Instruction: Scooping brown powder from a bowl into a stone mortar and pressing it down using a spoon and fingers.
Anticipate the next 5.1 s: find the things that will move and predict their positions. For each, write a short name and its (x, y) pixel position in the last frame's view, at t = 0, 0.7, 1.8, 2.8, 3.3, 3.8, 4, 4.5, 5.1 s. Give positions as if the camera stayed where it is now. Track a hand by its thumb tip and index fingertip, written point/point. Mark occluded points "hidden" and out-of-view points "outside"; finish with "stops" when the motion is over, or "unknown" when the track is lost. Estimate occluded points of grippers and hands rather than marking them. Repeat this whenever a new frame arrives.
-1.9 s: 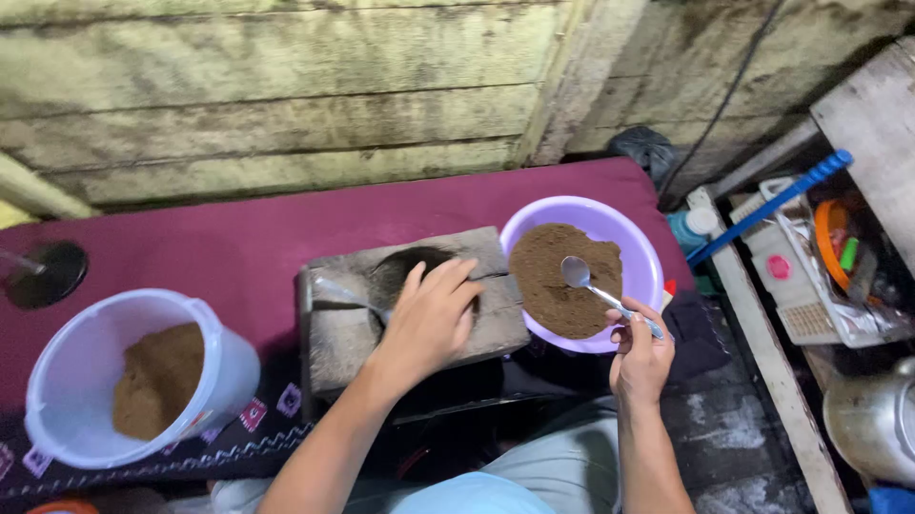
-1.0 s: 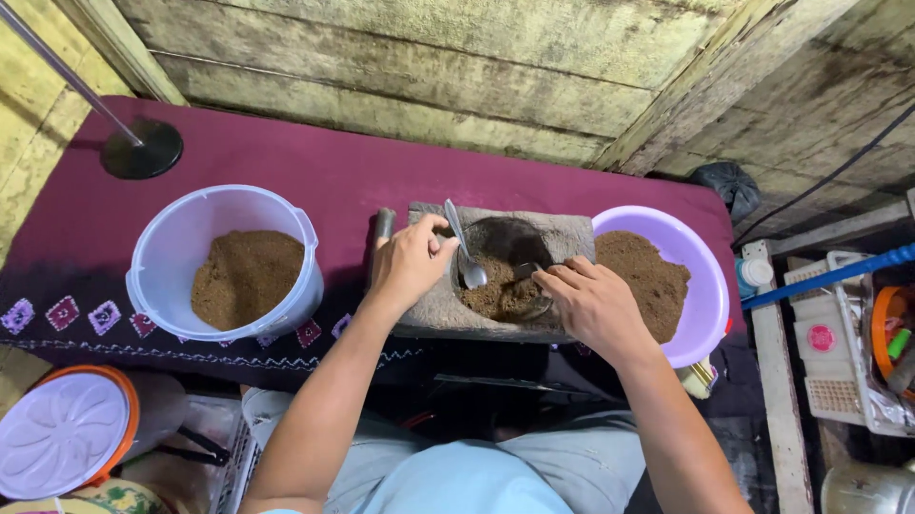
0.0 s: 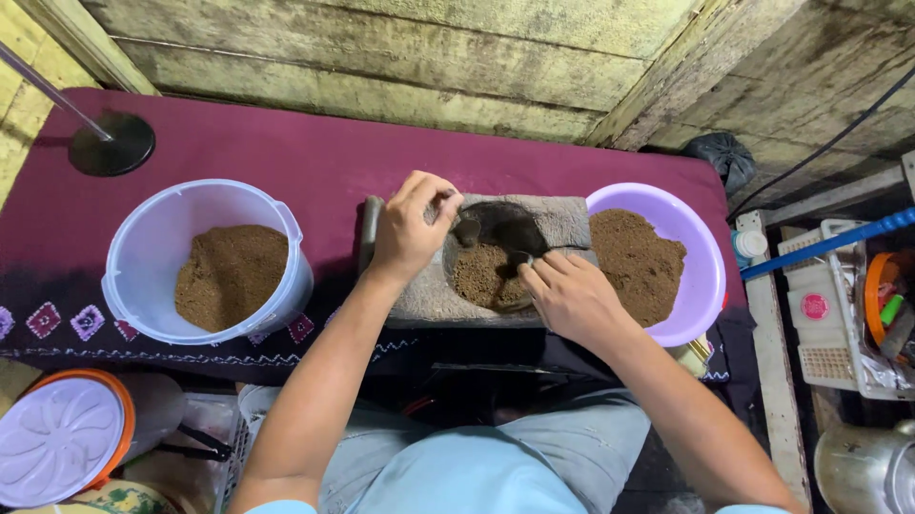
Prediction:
metal spoon with rounded bowl: (526, 263) (544, 263) (525, 277) (532, 262) (524, 297) (529, 298) (531, 299) (535, 300) (567, 250)
metal spoon with patterned handle: (457, 218) (498, 240) hidden hidden hidden hidden hidden (440, 247) (440, 244)
left hand: (457, 196)/(454, 199) (496, 240)/(500, 242) (480, 277)/(479, 275) (473, 278)/(474, 278) (473, 271)/(475, 269) (492, 283)/(494, 278) (494, 279)/(497, 276) (450, 237)/(446, 215) (461, 232)/(482, 213)
right hand: (527, 287)/(524, 271) (554, 269)/(553, 266) (529, 306)/(534, 304) (547, 271)/(544, 275) (533, 298)/(531, 295) (526, 299)/(520, 300) (531, 296)/(524, 297) (550, 293)/(538, 294) (613, 242)/(593, 236)

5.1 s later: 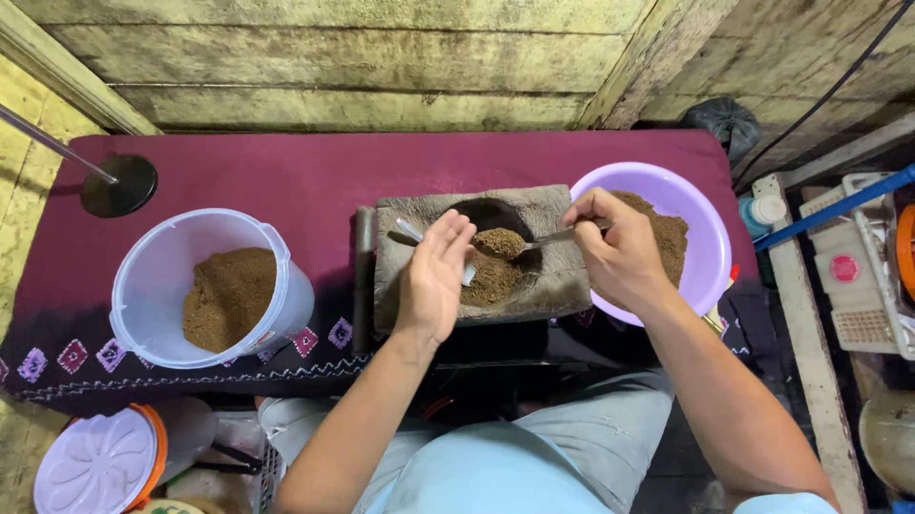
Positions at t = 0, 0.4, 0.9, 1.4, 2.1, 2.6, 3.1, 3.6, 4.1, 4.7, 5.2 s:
metal spoon with rounded bowl: (540, 240) (548, 240) (688, 231) (665, 285) (652, 223) (625, 286) (640, 285) (668, 302) (648, 281) (651, 280) (694, 279)
left hand: (432, 234)/(455, 213) (450, 225)/(505, 213) (556, 181)/(613, 181) (616, 199)/(606, 191) (588, 208)/(580, 207) stops
right hand: (586, 227)/(564, 223) (590, 225)/(573, 221) (741, 222)/(726, 211) (673, 280)/(663, 272) (649, 236)/(644, 233) (645, 285)/(632, 282) (662, 281)/(650, 284) (690, 290)/(686, 297) (646, 264)/(638, 271) (681, 271)/(663, 269) (714, 269)/(711, 270)

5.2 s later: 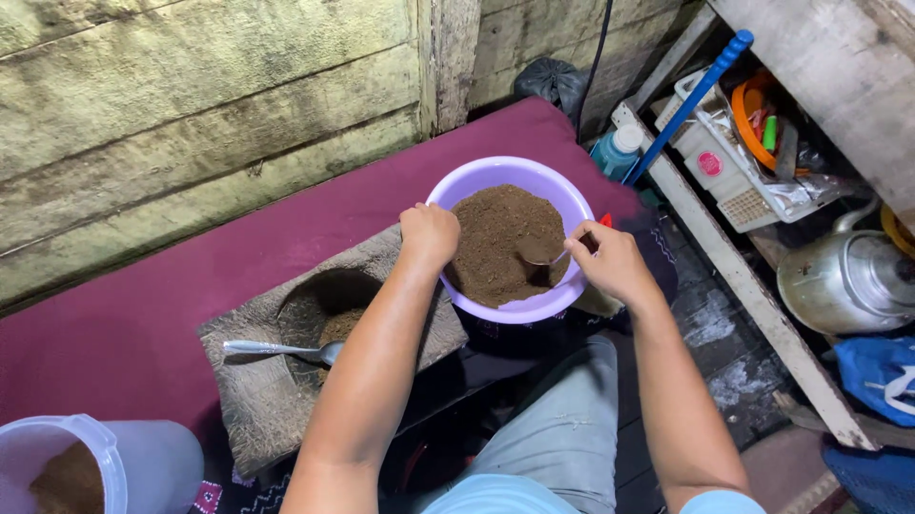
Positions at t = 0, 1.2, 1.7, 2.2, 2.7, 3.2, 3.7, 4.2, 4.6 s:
metal spoon with rounded bowl: (558, 260) (523, 257) (515, 205) (533, 260) (555, 206) (534, 251) (516, 226) (549, 256) (537, 231)
left hand: (443, 222)/(441, 223) (445, 223)/(436, 217) (445, 221)/(439, 216) (446, 222)/(440, 219) (444, 221)/(440, 218) (449, 221)/(440, 220) (446, 220)/(442, 220) (447, 222)/(442, 221) (449, 213)/(441, 200)
right hand: (570, 243)/(569, 244) (534, 274)/(527, 263) (533, 216)/(520, 203) (541, 275)/(535, 269) (566, 207)/(560, 201) (533, 249)/(516, 245) (533, 224)/(526, 219) (556, 249)/(552, 249) (557, 238)/(545, 231)

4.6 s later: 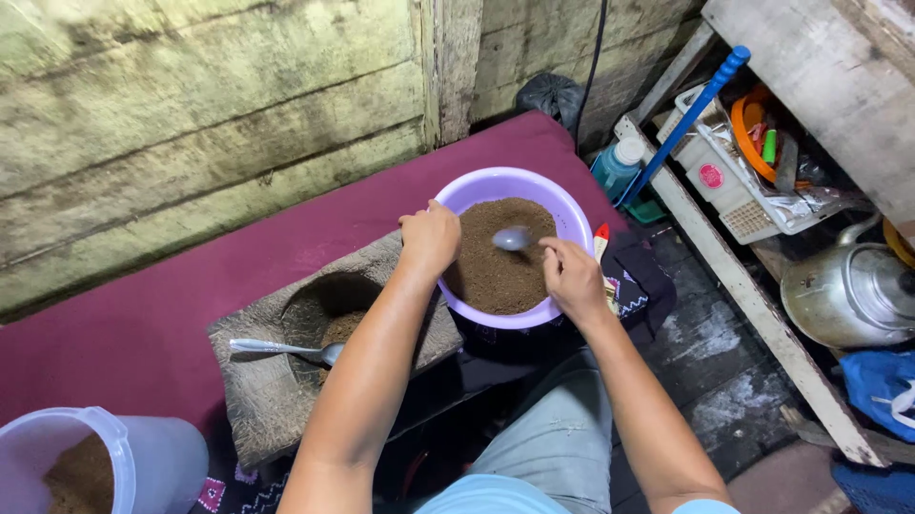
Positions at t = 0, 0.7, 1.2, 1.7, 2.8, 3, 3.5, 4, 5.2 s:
metal spoon with rounded bowl: (533, 241) (556, 257) (544, 251) stops
metal spoon with patterned handle: (289, 348) (289, 348) (289, 348) (296, 349) (290, 332) (320, 323) (386, 302) hidden hidden
left hand: (446, 223)/(438, 211) (417, 333)/(427, 299) (221, 390)/(216, 370) (251, 349)/(245, 355) (246, 350)/(231, 322) (234, 355)/(223, 320) (246, 353)/(226, 307) (246, 354)/(228, 307) (272, 349)/(228, 312)
right hand: (549, 248)/(538, 242) (573, 261)/(568, 258) (569, 254)/(565, 237) (393, 299)/(380, 298) (313, 361)/(310, 353) (334, 335)/(315, 335) (342, 355)/(346, 352) (324, 339)/(332, 338) (333, 322)/(325, 307)

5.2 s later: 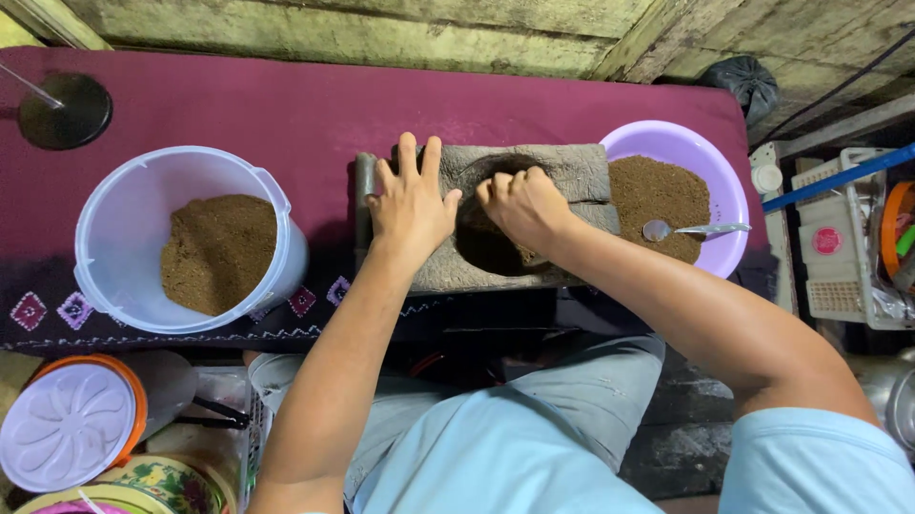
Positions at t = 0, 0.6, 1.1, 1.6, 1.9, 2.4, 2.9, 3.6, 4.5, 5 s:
metal spoon with patterned handle: hidden hidden (587, 199) (581, 223) hidden hidden hidden (538, 198) (555, 170) (556, 180)
right hand: (498, 201)/(495, 183) (511, 199)/(520, 210) (521, 204)/(528, 217) (505, 232)/(521, 248) (498, 214)/(516, 228) (496, 197)/(502, 201) (479, 214)/(493, 210) (490, 258)/(498, 253) (490, 201)/(500, 205) (482, 199)/(503, 213)

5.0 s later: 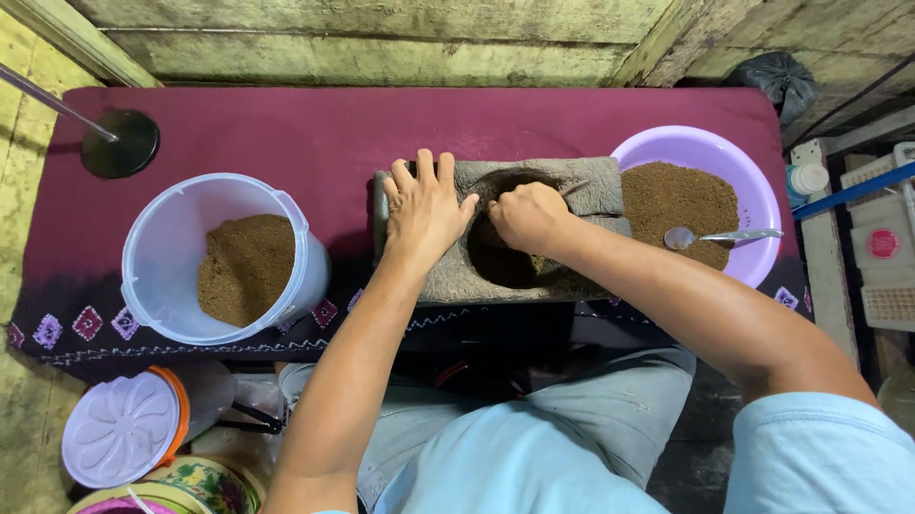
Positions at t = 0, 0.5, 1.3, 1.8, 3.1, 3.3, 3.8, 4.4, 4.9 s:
metal spoon with patterned handle: (566, 190) (555, 213) (571, 230) hidden (586, 211) (589, 213) (553, 226) (574, 213) (552, 218)
right hand: (493, 211)/(516, 224) (487, 238)/(507, 250) (540, 257)/(553, 255) (511, 204)/(516, 204) (536, 241)/(549, 248) (533, 248)/(543, 254) (531, 233)/(513, 219) (561, 215)/(529, 210) (525, 199)/(536, 213)

